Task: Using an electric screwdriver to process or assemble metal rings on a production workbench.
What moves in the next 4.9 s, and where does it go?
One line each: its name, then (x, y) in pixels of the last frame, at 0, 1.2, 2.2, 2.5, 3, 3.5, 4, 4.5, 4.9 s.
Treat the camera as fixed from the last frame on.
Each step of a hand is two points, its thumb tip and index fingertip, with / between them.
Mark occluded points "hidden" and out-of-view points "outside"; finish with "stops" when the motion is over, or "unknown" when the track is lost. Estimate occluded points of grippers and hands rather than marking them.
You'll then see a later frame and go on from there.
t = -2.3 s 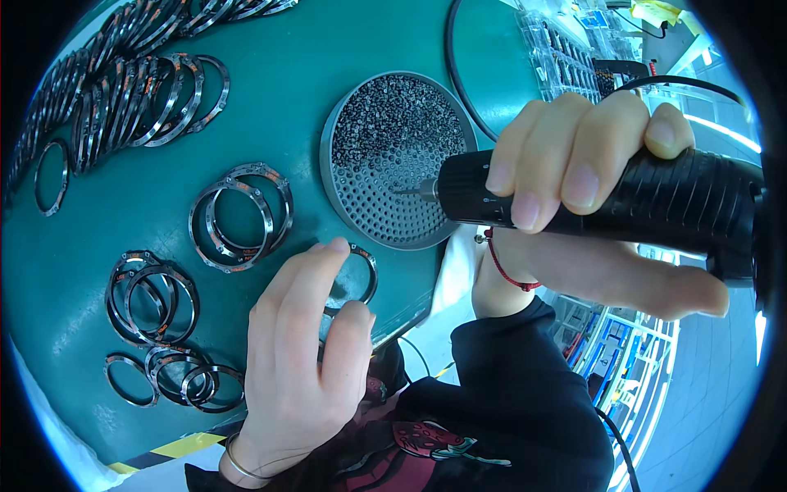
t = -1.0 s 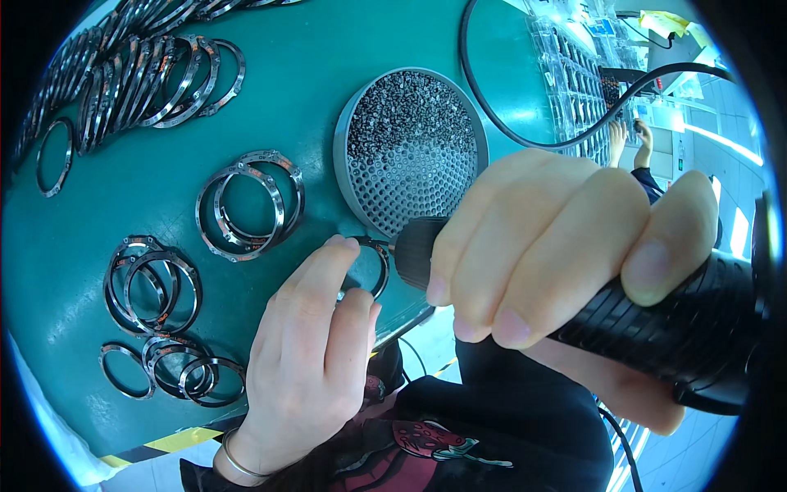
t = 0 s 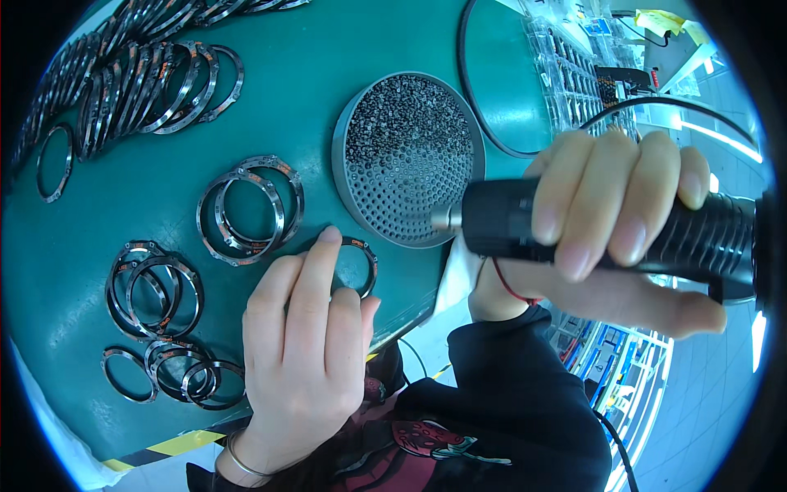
black electric screwdriver: (603, 230) (589, 200) (569, 265) (567, 280) (581, 252) (619, 206) (604, 194) (593, 201) (576, 259)
left hand: (359, 302)/(337, 300) (359, 304)/(335, 293) (351, 303)/(329, 303) (351, 301)/(325, 304) (366, 293)/(340, 284) (390, 253)/(389, 227) (325, 320)/(310, 315) (341, 297)/(339, 287) (342, 298)/(338, 289)
right hand: (691, 361)/(702, 182) (666, 375)/(688, 148) (630, 393)/(657, 219) (635, 430)/(669, 253) (673, 381)/(682, 219) (712, 304)/(709, 179) (678, 325)/(684, 130) (670, 344)/(684, 164) (634, 385)/(674, 205)

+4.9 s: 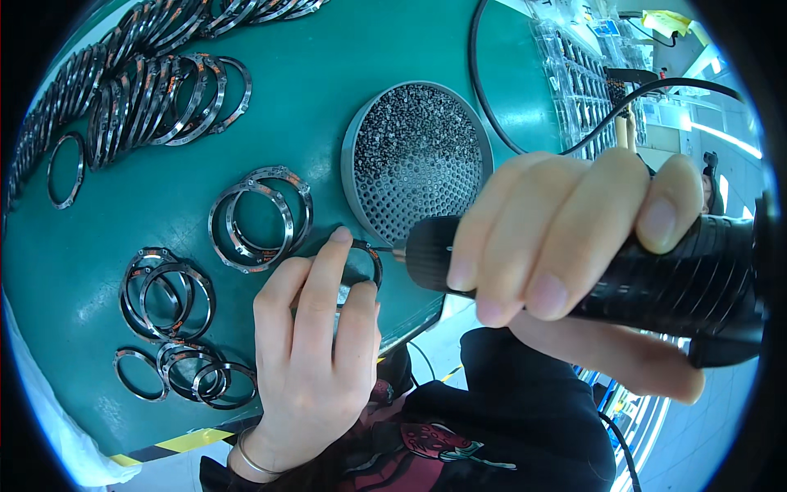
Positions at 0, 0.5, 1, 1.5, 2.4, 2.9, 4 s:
black electric screwdriver: (578, 271) (570, 308) (588, 250) (587, 225) (626, 181) (617, 180) (618, 182)
metal ring with orange marks: (348, 273) (349, 273) (350, 272) (350, 272) (350, 272) (360, 311) (362, 343)
left hand: (351, 303)/(347, 295) (358, 307)/(348, 294) (359, 309)/(354, 296) (353, 334)/(367, 320) (401, 280)/(397, 252) (370, 325)/(346, 307) (336, 367)/(397, 339)
right hand: (633, 395)/(674, 222) (611, 473)/(670, 256) (712, 315)/(678, 182) (715, 272)/(655, 158) (716, 227)/(677, 161) (725, 222)/(673, 158) (718, 225)/(675, 155)

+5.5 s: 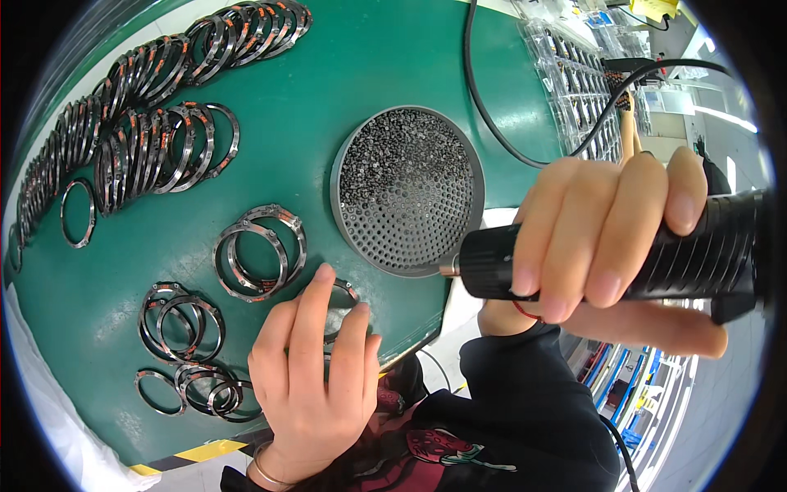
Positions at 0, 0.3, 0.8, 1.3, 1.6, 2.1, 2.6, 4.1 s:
black electric screwdriver: (603, 258) (597, 271) (592, 303) (559, 309) (555, 313) (549, 317) (613, 266) (584, 300)
metal ring with orange marks: (330, 310) (335, 304) (349, 306) (353, 304) (357, 301) (350, 298) (232, 265) (232, 265)
metal ring with orange marks: hidden hidden hidden hidden hidden hidden (320, 377) (354, 317)
metal ring with orange marks: (191, 330) (191, 330) (191, 330) (191, 330) (191, 330) (191, 330) hidden (252, 350)
left hand: (361, 336)/(351, 313) (346, 333)/(344, 317) (355, 336)/(358, 322) (354, 334)/(353, 324) (360, 332)/(356, 324) (348, 336)/(343, 325) (266, 323)/(237, 302) (368, 352)/(358, 336)
right hand: (693, 372)/(694, 208) (672, 393)/(664, 210) (644, 427)/(665, 270) (629, 432)/(625, 267) (627, 438)/(625, 294) (635, 459)/(644, 343) (691, 381)/(740, 225) (631, 438)/(669, 296)

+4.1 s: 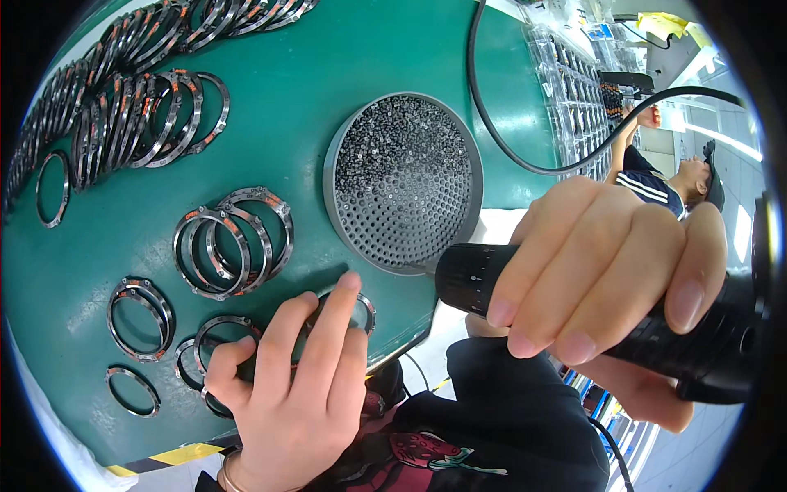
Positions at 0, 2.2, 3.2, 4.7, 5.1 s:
black electric screwdriver: (596, 307) (600, 302) (560, 328) (571, 334) (548, 350)
metal ring with orange marks: (229, 348) (236, 329) stops
left hand: (354, 354)/(344, 338) (363, 344)/(351, 323) (368, 341)/(337, 314) (371, 336)/(336, 315) (364, 329)/(323, 316)
right hand: (635, 446)/(687, 305) (689, 405)/(718, 278) (629, 474)/(674, 335) (626, 475)/(678, 328) outside/(641, 367)

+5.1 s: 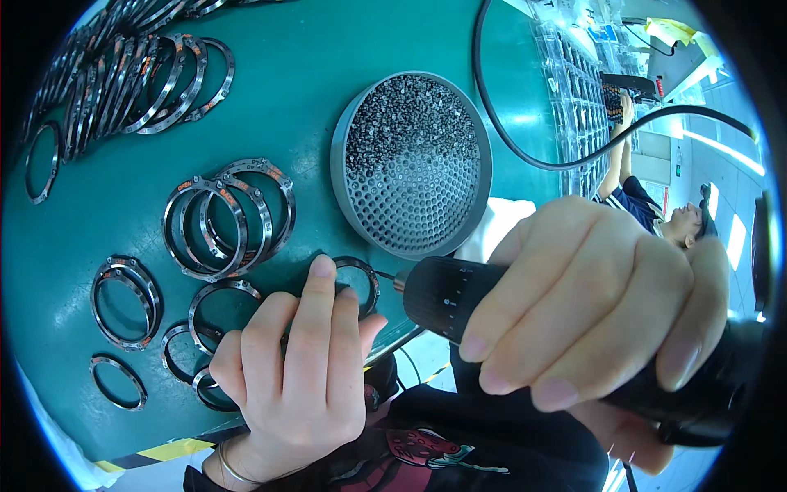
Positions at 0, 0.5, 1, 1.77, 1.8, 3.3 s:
black electric screwdriver: (578, 341) (616, 234) (622, 276) (585, 322) (595, 312) (590, 308)
metal ring with orange marks: (344, 290) (345, 296) (349, 286) (343, 286) (349, 287) (210, 235)
metal ring with orange marks: (228, 319) (228, 319) (228, 319) (228, 319) (228, 319) (348, 278)
left hand: (373, 317)/(329, 302) (371, 333)/(352, 306) (367, 322)/(349, 304) (361, 317)/(342, 313) (362, 318)/(345, 313) (350, 321)/(355, 289)
right hand: (606, 491)/(673, 355) (688, 389)/(712, 212) (709, 392)/(725, 274) outside/(697, 353) (651, 458)/(714, 326) (642, 456)/(711, 287)

